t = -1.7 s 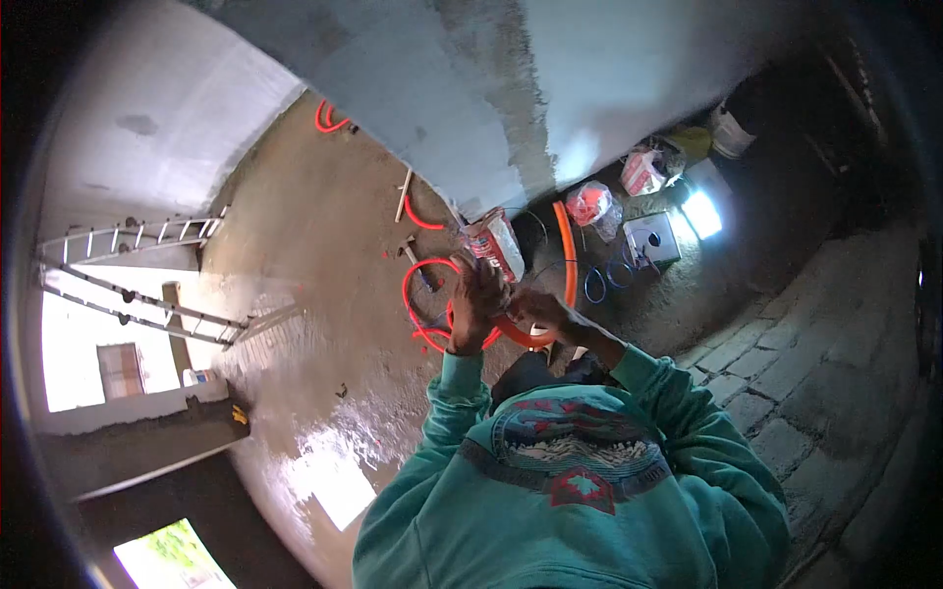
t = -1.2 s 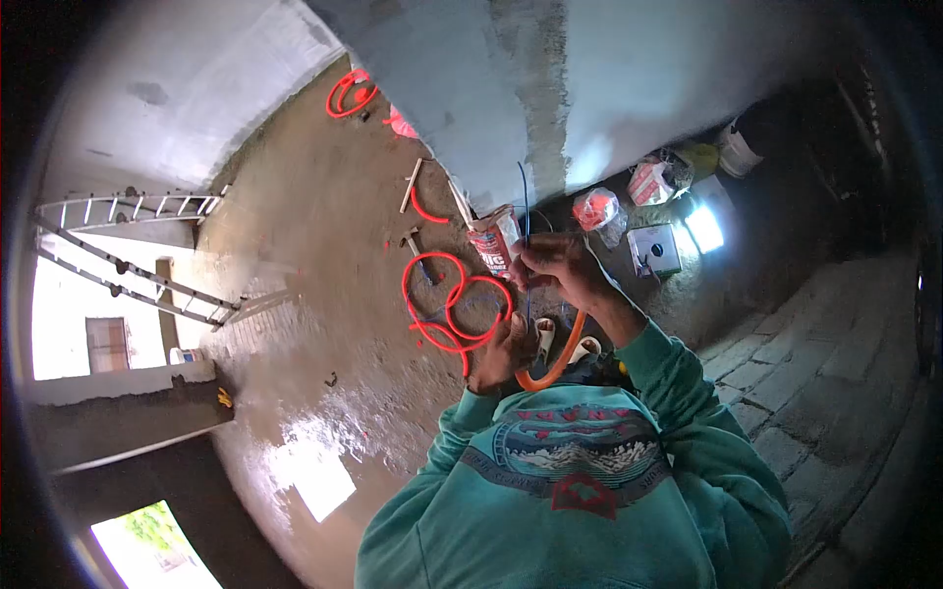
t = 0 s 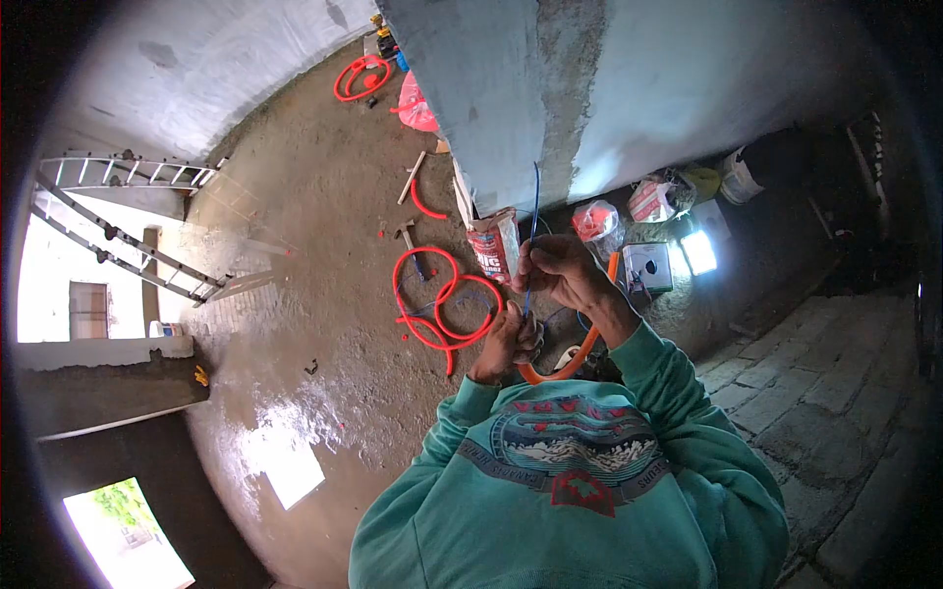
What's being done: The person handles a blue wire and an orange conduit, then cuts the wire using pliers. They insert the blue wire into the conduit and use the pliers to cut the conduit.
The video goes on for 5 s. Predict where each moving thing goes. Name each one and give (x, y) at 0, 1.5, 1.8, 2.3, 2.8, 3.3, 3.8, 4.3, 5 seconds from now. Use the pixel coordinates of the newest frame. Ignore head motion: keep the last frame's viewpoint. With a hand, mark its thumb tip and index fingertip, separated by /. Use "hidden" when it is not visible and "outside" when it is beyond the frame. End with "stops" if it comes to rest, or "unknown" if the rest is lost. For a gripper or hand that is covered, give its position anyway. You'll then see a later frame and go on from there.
orange conduit: (576, 362) (479, 336) (453, 343) (460, 359) (503, 377) (435, 280) (427, 275) (383, 278) (399, 383)
blue wire: (533, 228) (480, 324) (461, 336) (471, 347) (625, 271) (570, 263) (558, 252) (561, 246) (568, 225)
left hand: (507, 296)/(524, 330) (318, 300)/(324, 299) (286, 340)/(294, 336) (371, 341)/(368, 339) (541, 326)/(560, 299) (427, 284)/(435, 266) (417, 283)/(424, 263) (376, 284)/(382, 267) (405, 298)/(413, 281)
right hand: (541, 247)/(523, 247) (543, 337)/(548, 319) (567, 343)/(572, 328) (569, 353)/(569, 334) (572, 331)/(563, 315) (649, 266)/(643, 264) (639, 250)/(637, 249) (649, 247)/(648, 244) (689, 194)/(689, 191)

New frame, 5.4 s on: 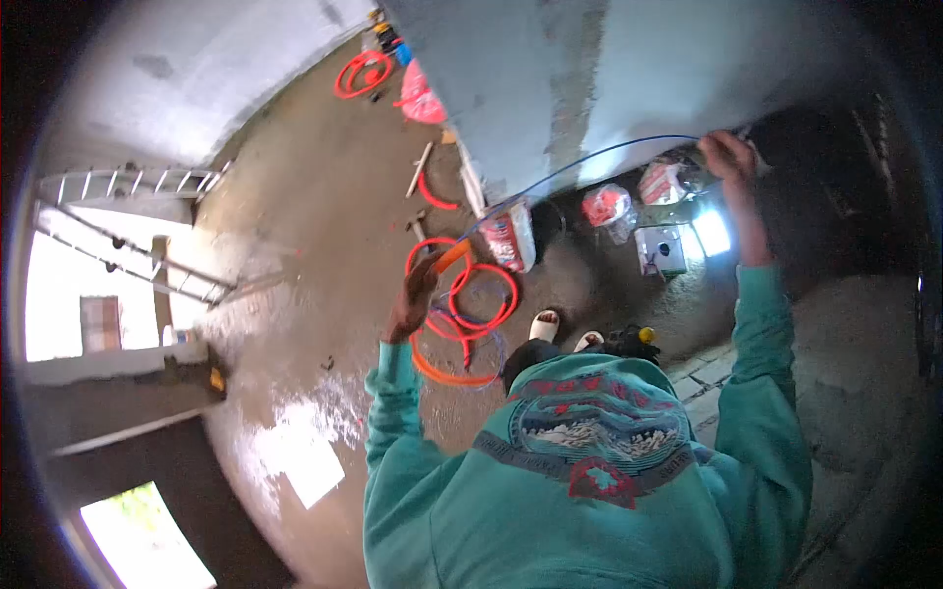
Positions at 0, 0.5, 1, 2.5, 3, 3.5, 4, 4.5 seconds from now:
orange conduit: (420, 361) (433, 315) (547, 250) (564, 301) (521, 346) (506, 428) stops
blue wire: (597, 153) (619, 244) (562, 294) (631, 270) (606, 274) (632, 237) (638, 168) (607, 164)
left hand: (440, 274)/(440, 255) (425, 250)/(424, 239) (535, 238)/(565, 221) (548, 233)/(555, 242) (526, 290)/(548, 275) (635, 196)/(642, 205) (615, 117)/(627, 124) (574, 105)/(582, 120)
right hand: (705, 139)/(703, 136) (646, 229)/(647, 223) (591, 247)/(597, 240) (558, 260)/(552, 253) (526, 329)/(533, 319) (626, 270)/(615, 265) (595, 244)/(602, 243) (650, 208)/(650, 202)

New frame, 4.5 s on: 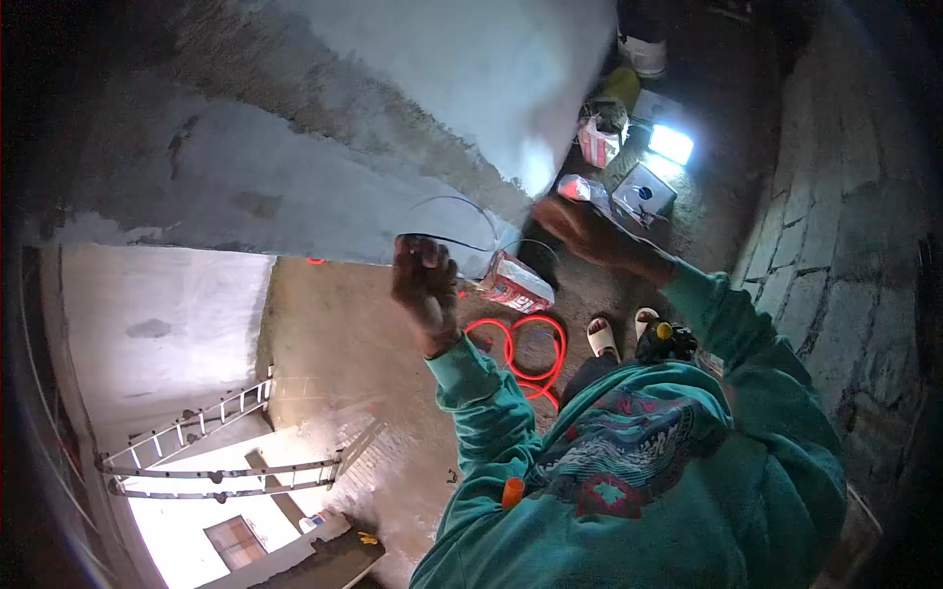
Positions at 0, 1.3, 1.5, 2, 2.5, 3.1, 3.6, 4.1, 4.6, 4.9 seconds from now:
blue wire: (471, 243) (572, 265) (557, 251) (615, 264) (608, 257) (593, 254) (603, 264) (608, 265) (604, 266) (595, 266)
black tape roll: hidden hidden hidden hidden (629, 300) (597, 274) (597, 258) (593, 297) (598, 306) (608, 306)
left hand: (399, 242)/(415, 245) (552, 284)/(556, 292) (546, 281)/(548, 279) (595, 294)/(601, 283) (608, 295)/(612, 285) (596, 301)/(595, 280) (582, 303)/(581, 293) (585, 304)/(584, 286) (586, 308)/(591, 302) (578, 307)/(589, 304)
right hand: (546, 229)/(546, 220) (628, 280)/(609, 247) (668, 341)/(640, 305) (663, 336)/(655, 301) (638, 310)/(629, 293) (603, 278)/(602, 281) (600, 267)/(602, 267) (599, 303)/(602, 308) (609, 312)/(613, 315) (617, 311)/(623, 311)

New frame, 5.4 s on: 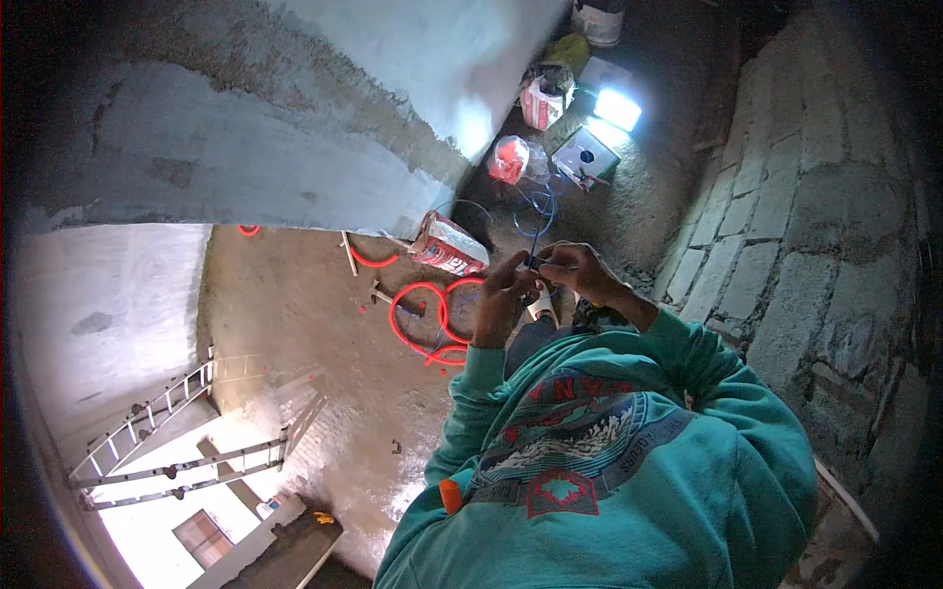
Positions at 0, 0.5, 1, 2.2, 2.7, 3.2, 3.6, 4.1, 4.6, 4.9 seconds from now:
blue wire: (536, 221) (539, 231) (551, 232) (577, 224) (547, 227) (545, 233) (580, 235) (508, 222) (526, 241) (511, 230)
left hand: (531, 272)/(528, 251) (534, 271)/(537, 264) (540, 272)/(543, 269) (530, 273)/(514, 263) (527, 260)/(516, 265) (523, 267)/(528, 258) (527, 257)/(526, 254) (497, 251)/(504, 253) (523, 263)/(535, 265) (491, 236)/(516, 260)
right hand: (544, 267)/(544, 266) (546, 270)/(544, 262) (548, 286)/(546, 269) (543, 271)/(537, 263) (575, 235)/(570, 242) (531, 282)/(519, 262) (530, 279)/(528, 266) (593, 302)/(578, 278) (584, 308)/(562, 277) (538, 212)/(531, 191)

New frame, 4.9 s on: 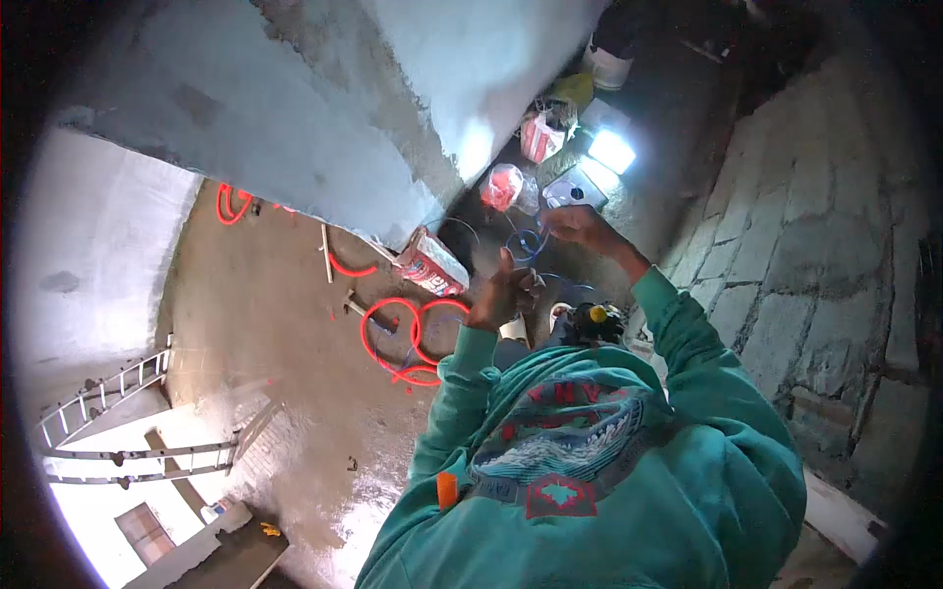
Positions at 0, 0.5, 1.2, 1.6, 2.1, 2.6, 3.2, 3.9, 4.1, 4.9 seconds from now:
blue wire: (526, 246) (547, 229) (591, 175) (573, 191) (569, 210) (567, 197) (540, 207) (560, 204) stops
yellow-handled pliers: hidden hidden hidden hidden (634, 253) (656, 191) (664, 210) (592, 132) (584, 129) (582, 134)
left hand: (507, 248)/(529, 275) (539, 225)/(548, 221) (565, 185)/(567, 179) (591, 217)/(594, 210) (597, 228)/(596, 219) (545, 178)/(561, 177) (521, 183)/(528, 176) (554, 183)/(562, 194) stops
right hand: (554, 232)/(547, 212) (551, 208)/(553, 205) (660, 232)/(650, 225) (645, 245)/(652, 234) (633, 250)/(643, 245) (648, 185)/(645, 188) (657, 201)/(656, 208) (614, 120)/(598, 96) (605, 116)/(583, 92) (594, 113)/(585, 101)

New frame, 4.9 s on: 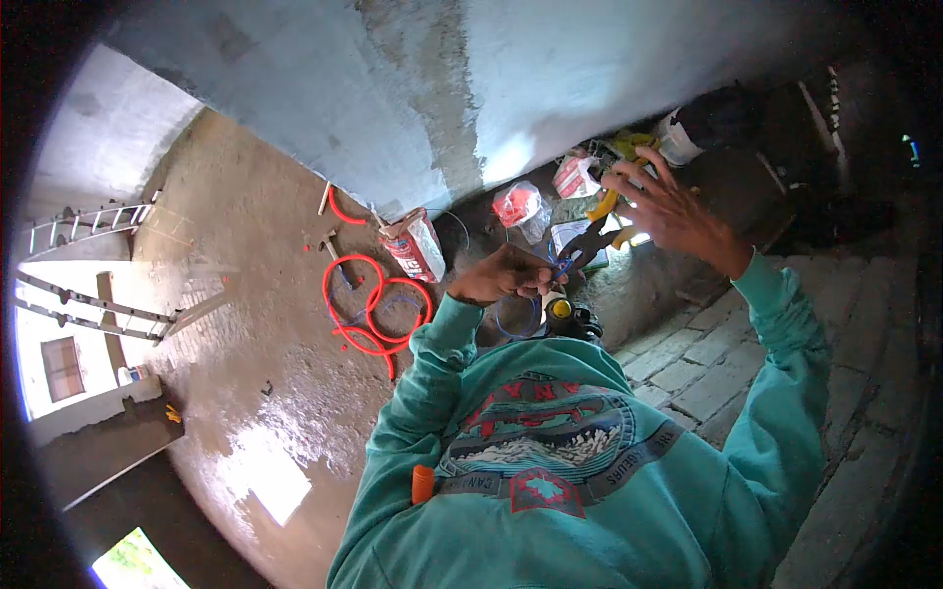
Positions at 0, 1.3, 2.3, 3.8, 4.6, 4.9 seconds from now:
orange conduit: (423, 483) (423, 483) (423, 483) (423, 483) (423, 483) (400, 481)
blue wire: (539, 286) (569, 231) (498, 217) (499, 223) (497, 243) (527, 230)
yellow-handled pliers: (601, 233) (625, 299) hidden hidden hidden hidden
left hand: (546, 276)/(552, 284) (538, 216)/(540, 202) (482, 183)/(481, 165) (480, 190)/(472, 175) (411, 255)/(402, 226) (389, 431)/(390, 412)
right hand: (626, 219)/(623, 202) (620, 305)/(620, 290) (528, 231)/(508, 227) (517, 257)/(521, 247) (510, 229)/(495, 238) (545, 214)/(531, 222)

